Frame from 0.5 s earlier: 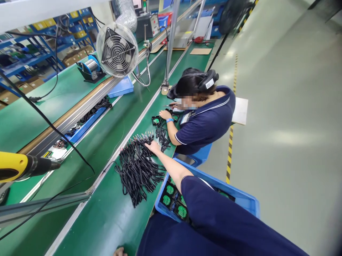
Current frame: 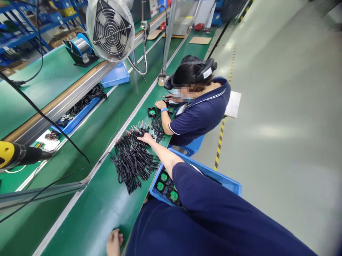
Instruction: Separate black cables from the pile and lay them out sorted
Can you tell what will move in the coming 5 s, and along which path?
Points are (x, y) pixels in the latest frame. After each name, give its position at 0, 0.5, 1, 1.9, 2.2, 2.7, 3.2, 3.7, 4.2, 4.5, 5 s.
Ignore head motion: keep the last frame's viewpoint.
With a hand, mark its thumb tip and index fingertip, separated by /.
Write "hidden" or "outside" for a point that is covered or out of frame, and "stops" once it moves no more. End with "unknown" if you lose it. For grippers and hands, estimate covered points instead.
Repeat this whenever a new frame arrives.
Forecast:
bundle of short black cables: (141, 134) (141, 134) (141, 135) (114, 208) (107, 233) (92, 251) (97, 252) outside (114, 252) (114, 249) (104, 253)
left hand: (116, 229)/(120, 231) (116, 233)/(119, 234) (116, 235)/(118, 239) (111, 227)/(113, 205) (119, 239)/(117, 220) (84, 254)/(94, 242) (91, 254)/(95, 239) outside/(99, 242) (111, 250)/(107, 233) (110, 246)/(110, 233) outside/(99, 250)

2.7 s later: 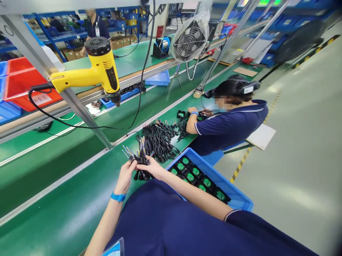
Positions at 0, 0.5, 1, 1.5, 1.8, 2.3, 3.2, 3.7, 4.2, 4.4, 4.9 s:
bundle of short black cables: (141, 164) (141, 168) (143, 172) (150, 175) (149, 174) (143, 173) (137, 179) (119, 185) (138, 179) (136, 179) (133, 183)
left hand: (137, 161)/(139, 163) (140, 164)/(137, 164) (142, 168)/(139, 167) (148, 173)/(143, 166) (147, 171)/(144, 168) (141, 174)/(138, 171) (142, 179)/(135, 179) (121, 176)/(122, 176) (145, 180)/(140, 175) (141, 180)/(137, 175) (141, 183)/(137, 181)
right hand: (137, 166)/(137, 160) (138, 167)/(138, 165) (140, 172)/(140, 169) (148, 167)/(146, 168) (147, 167)/(147, 171) (143, 167)/(143, 168) (134, 176)/(135, 175) (145, 167)/(146, 170) (138, 174)/(138, 174) (137, 173)/(136, 174) (133, 172)/(131, 173)

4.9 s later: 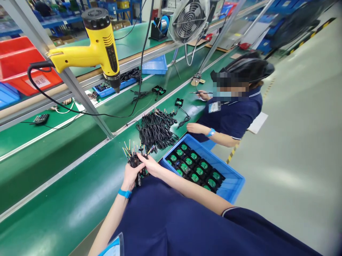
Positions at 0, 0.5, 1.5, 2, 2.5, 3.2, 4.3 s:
bundle of short black cables: (137, 164) (132, 163) (133, 156) (136, 156) (138, 155) hidden (119, 161)
single short black cable: hidden (145, 157) (189, 111) hidden hidden hidden hidden
left hand: (145, 163)/(141, 162) (139, 159)/(137, 159) (130, 155)/(130, 154) unknown
right hand: (137, 153)/(135, 155) (140, 151)/(138, 154) (185, 114)/(185, 114) (170, 112)/(172, 108) (166, 117)/(168, 115) (155, 130)/(156, 122) (154, 131)/(155, 124)

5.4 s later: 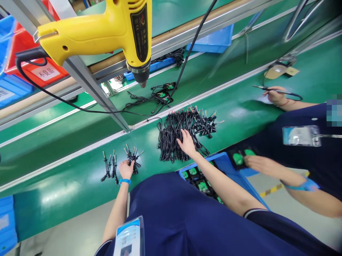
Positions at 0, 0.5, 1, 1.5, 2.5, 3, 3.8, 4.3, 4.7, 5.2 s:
bundle of long black cables: (168, 140) (168, 140) (168, 140) (168, 140) (168, 140) (168, 140) (168, 139) (161, 143) (160, 146) (159, 148)
left hand: (133, 161)/(129, 162) (126, 162)/(126, 164) (131, 161)/(126, 163) (134, 156)/(126, 153) (172, 122)/(164, 120) (169, 118)/(166, 119) (171, 118)/(168, 119) (160, 125)/(159, 128) (161, 132)/(157, 132) (158, 134)/(154, 134)
right hand: (178, 139)/(182, 130) (178, 139)/(182, 130) (178, 138)/(182, 130) (179, 138)/(182, 128) (187, 135)/(188, 125) (189, 134)/(190, 124) (190, 134)/(191, 124) (186, 133)/(187, 124) (177, 128)/(177, 126) (161, 135)/(163, 128)

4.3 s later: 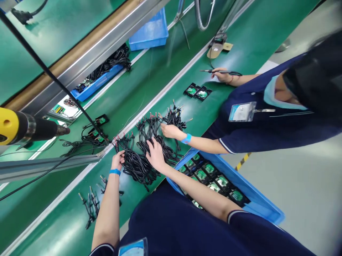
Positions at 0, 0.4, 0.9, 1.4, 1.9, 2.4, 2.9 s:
bundle of long black cables: (135, 163) (136, 166) (135, 168) (137, 169) (138, 170) (136, 170) (135, 179)
left hand: (124, 150)/(125, 151) (127, 157)/(125, 156) (124, 159)/(123, 159) (124, 157)/(122, 157) (124, 156)/(123, 156) (126, 157)/(125, 159) (119, 169)/(121, 172)
right hand: (149, 152)/(147, 141) (137, 152)/(138, 147) (129, 158)/(131, 148) (130, 159)/(127, 157) (129, 159)/(127, 160) (128, 157)/(129, 160) (136, 158)/(134, 158)

